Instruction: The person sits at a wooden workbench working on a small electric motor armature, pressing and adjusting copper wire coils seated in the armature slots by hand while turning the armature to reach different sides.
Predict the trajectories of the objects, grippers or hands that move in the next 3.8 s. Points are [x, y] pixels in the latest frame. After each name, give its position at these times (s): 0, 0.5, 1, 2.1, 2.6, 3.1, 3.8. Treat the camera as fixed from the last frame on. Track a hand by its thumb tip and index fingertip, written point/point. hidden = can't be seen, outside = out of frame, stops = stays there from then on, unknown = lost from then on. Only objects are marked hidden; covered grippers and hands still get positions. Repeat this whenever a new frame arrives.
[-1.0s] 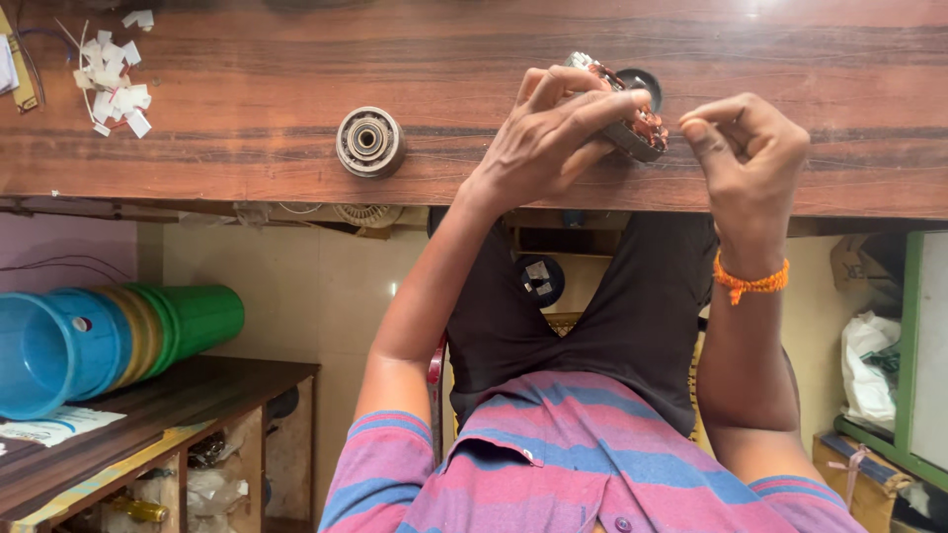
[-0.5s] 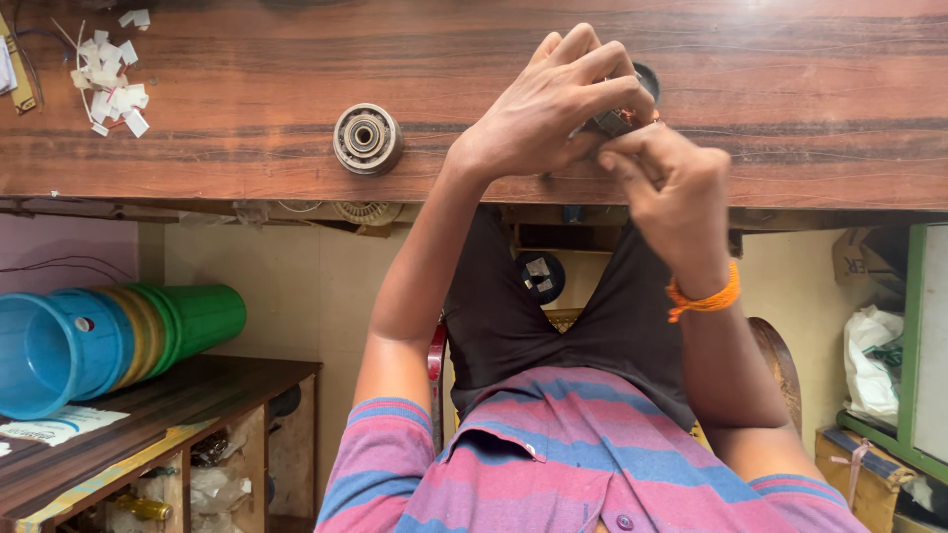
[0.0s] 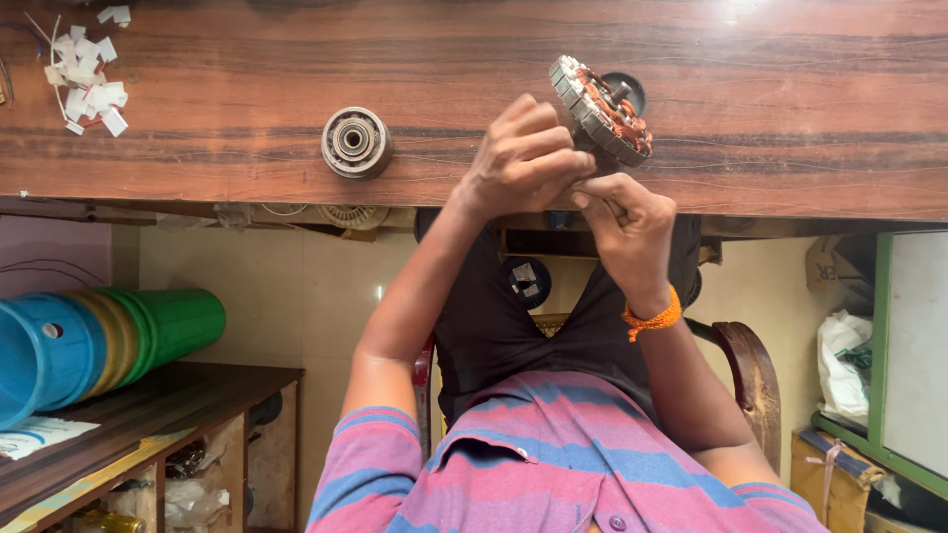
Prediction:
motor armature with copper coils: [600, 111] [584, 93] [603, 104] [603, 123] [604, 109] [584, 96] [600, 102]
left hand: [590, 178]/[582, 162] [581, 132]/[572, 144] [590, 126]/[581, 133] [590, 159]/[624, 121] [584, 169]/[598, 157] [582, 138]/[572, 142] [582, 127]/[576, 125]
right hand: [582, 191]/[582, 191] [601, 89]/[608, 90] [628, 74]/[631, 75] [605, 172]/[604, 167] [574, 182]/[577, 179] [609, 101]/[615, 103] [634, 75]/[633, 71]

